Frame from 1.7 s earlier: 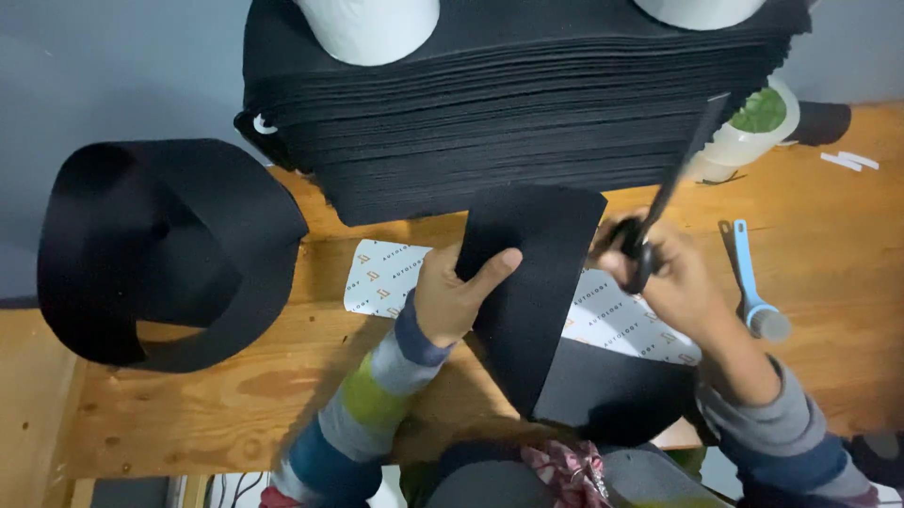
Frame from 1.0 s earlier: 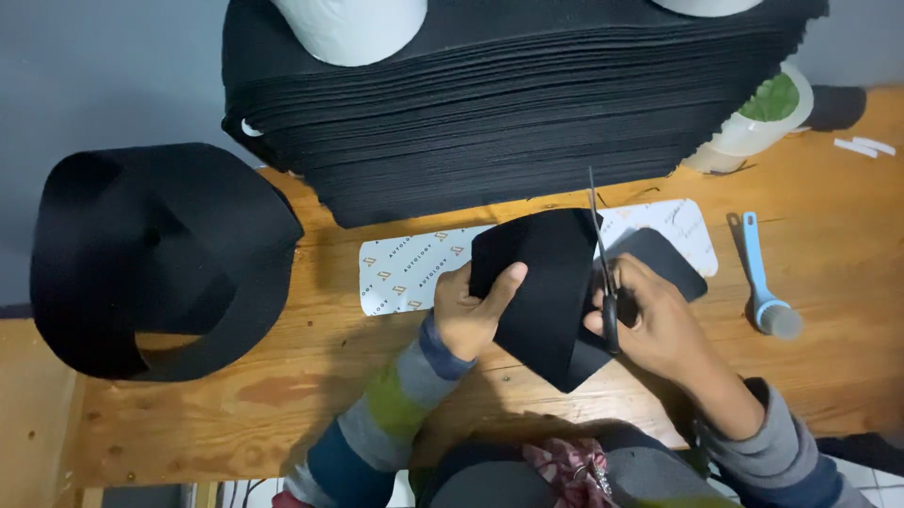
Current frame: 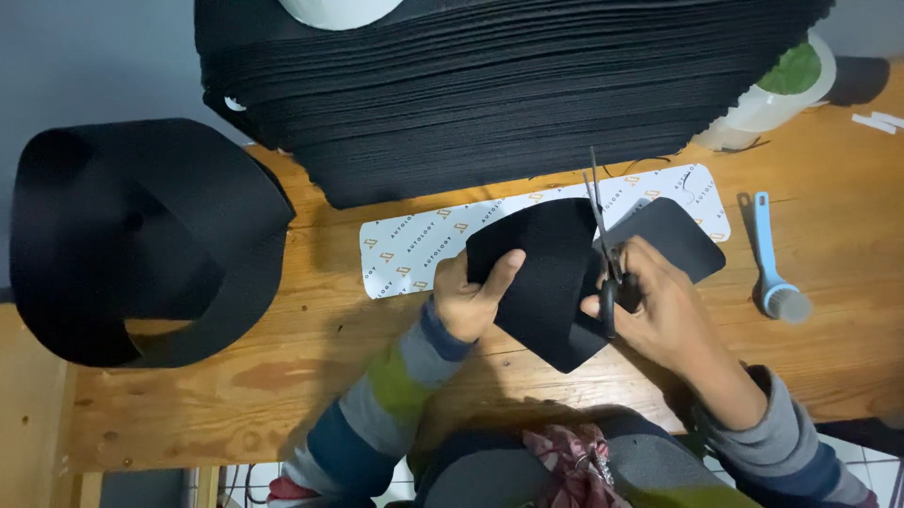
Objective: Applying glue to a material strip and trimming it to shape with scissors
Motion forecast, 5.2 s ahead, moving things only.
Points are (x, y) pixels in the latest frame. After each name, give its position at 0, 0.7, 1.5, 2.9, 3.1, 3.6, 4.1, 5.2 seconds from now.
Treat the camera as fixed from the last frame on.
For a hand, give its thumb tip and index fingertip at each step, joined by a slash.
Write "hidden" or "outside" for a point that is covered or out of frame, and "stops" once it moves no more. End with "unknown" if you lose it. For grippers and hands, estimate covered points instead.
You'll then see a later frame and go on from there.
black-handled scissors: (605, 247) (601, 248) (600, 249) (599, 248) (599, 247) (674, 218) (700, 210) (727, 220)
black felt strip: (549, 313) (545, 315) (543, 313) (545, 312) (545, 312) (549, 314) (567, 316) (570, 309)
left hand: (519, 244)/(492, 277) (509, 255)/(494, 264) (511, 250)/(494, 271) (508, 246)/(500, 264) (513, 248)/(502, 262) (521, 251)/(503, 257) (569, 271)/(538, 237) (513, 239)/(527, 233)
right hand: (582, 300)/(610, 285) (581, 298)/(609, 282) (580, 300)/(608, 282) (573, 298)/(611, 287) (573, 298)/(610, 287) (622, 264)/(630, 259) (639, 252)/(646, 276) (662, 263)/(652, 257)

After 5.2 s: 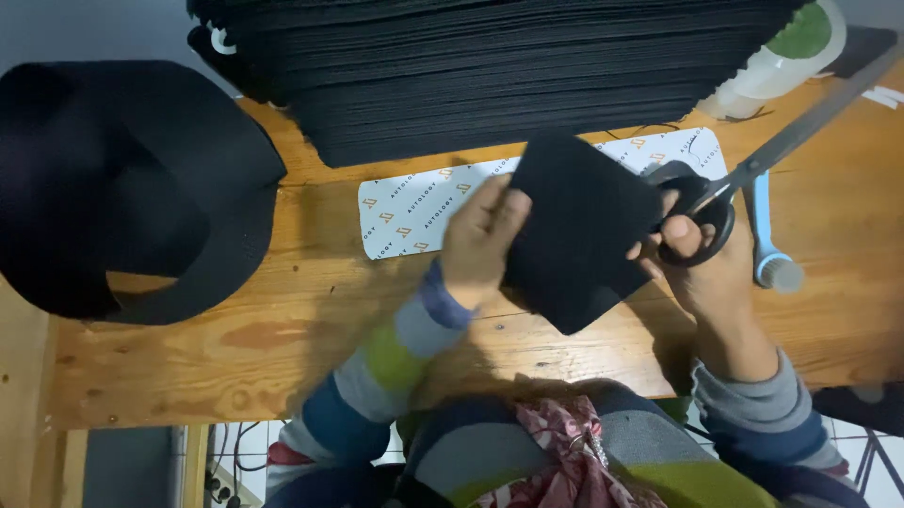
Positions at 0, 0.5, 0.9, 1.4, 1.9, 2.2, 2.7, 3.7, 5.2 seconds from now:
black-handled scissors: (737, 176) (578, 149) (605, 128) (620, 271) (578, 327) (689, 237) (614, 186) (641, 156) (598, 221)
black felt strip: (572, 268) (574, 329) (550, 280) (548, 303) (585, 268) (593, 317) (573, 290) (580, 298) (564, 287)
left hand: (518, 194)/(531, 191) (516, 164)/(547, 198) (509, 178)/(516, 127) (473, 154)/(449, 113) (511, 158)/(493, 89) (522, 190)/(535, 139) (531, 202)/(517, 167) (553, 234)/(557, 207) (525, 210)/(513, 178)
right hand: (668, 220)/(656, 218) (545, 190)/(563, 177) (578, 157)/(609, 161) (578, 310)/(580, 300) (562, 357)/(566, 355) (641, 288)/(632, 285) (594, 250)/(597, 225) (599, 197)/(615, 204) (588, 281)/(625, 261)

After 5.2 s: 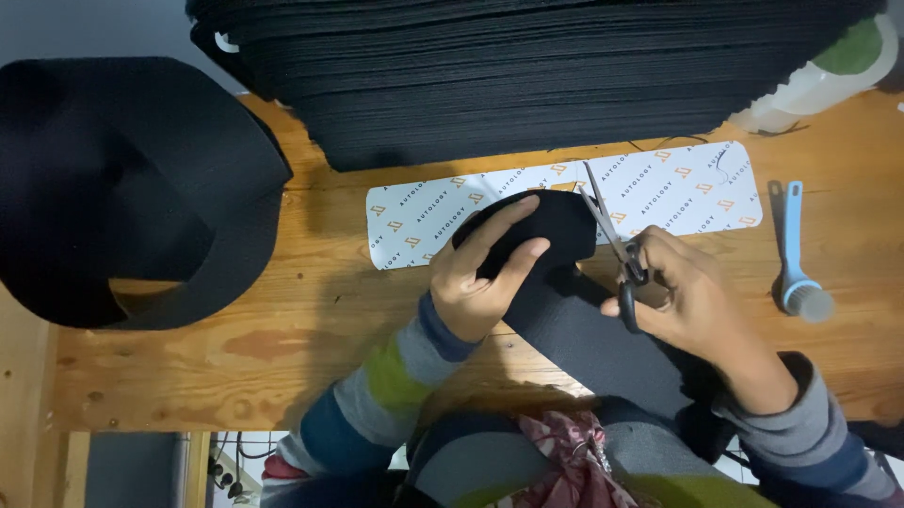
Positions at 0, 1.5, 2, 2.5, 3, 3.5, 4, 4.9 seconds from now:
right hand: (602, 308)/(642, 288) (592, 291)/(643, 280) stops

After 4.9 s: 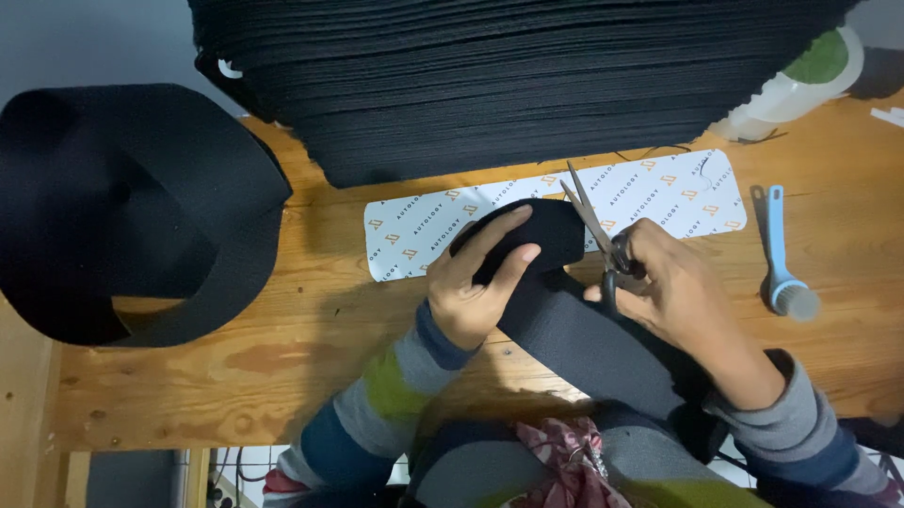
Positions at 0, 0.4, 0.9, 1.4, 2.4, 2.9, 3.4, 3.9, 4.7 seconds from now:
black-handled scissors: (603, 240) (602, 240) (601, 240) (641, 231) (648, 301) (710, 194) (721, 173) (637, 193) (595, 264)
black felt strip: (573, 334) (574, 335) (576, 342) (579, 344) (534, 299) (515, 307) (514, 281) (508, 291) (502, 295)
left hand: (533, 244)/(524, 214) (534, 244)/(523, 212) (539, 238)/(523, 208) (542, 235)/(523, 204) (349, 216)/(270, 179) (410, 278)/(347, 213) (552, 283)/(520, 288) (539, 252)/(513, 278) (530, 240)/(488, 267)
right hand: (588, 295)/(632, 275) (587, 295)/(628, 275) (578, 293)/(615, 274) (601, 276)/(621, 263) (651, 352)/(644, 309) (657, 271)/(687, 250) (657, 242)/(655, 231) (590, 254)/(603, 246) (581, 329)/(606, 294)

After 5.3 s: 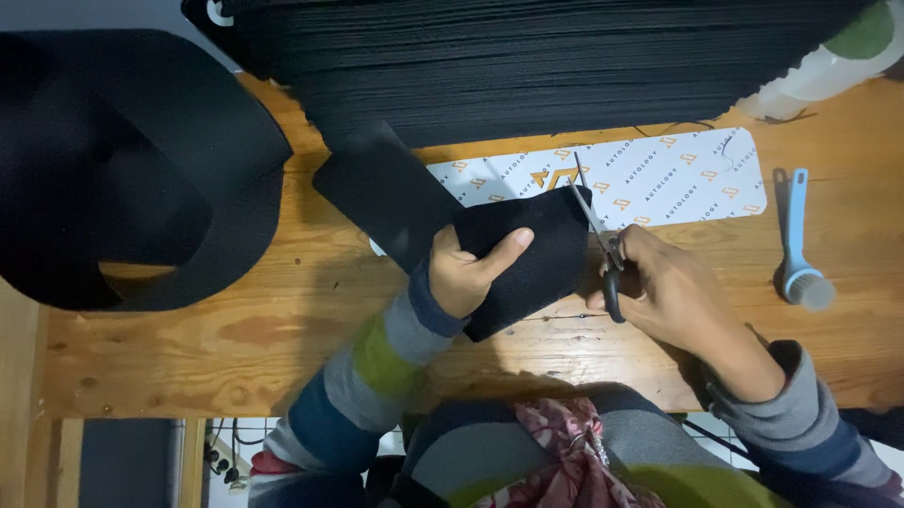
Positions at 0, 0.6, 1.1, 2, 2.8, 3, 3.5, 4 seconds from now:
left hand: (538, 218)/(513, 235) (539, 231)/(511, 240) (547, 225)/(510, 231) (534, 243)/(519, 238) stops
right hand: (583, 296)/(614, 268) (584, 295)/(615, 265) (585, 296)/(617, 264) (600, 289)/(621, 268) (593, 295)/(613, 262) (593, 291)/(612, 262) (606, 280)/(620, 268) (600, 296)/(613, 271)

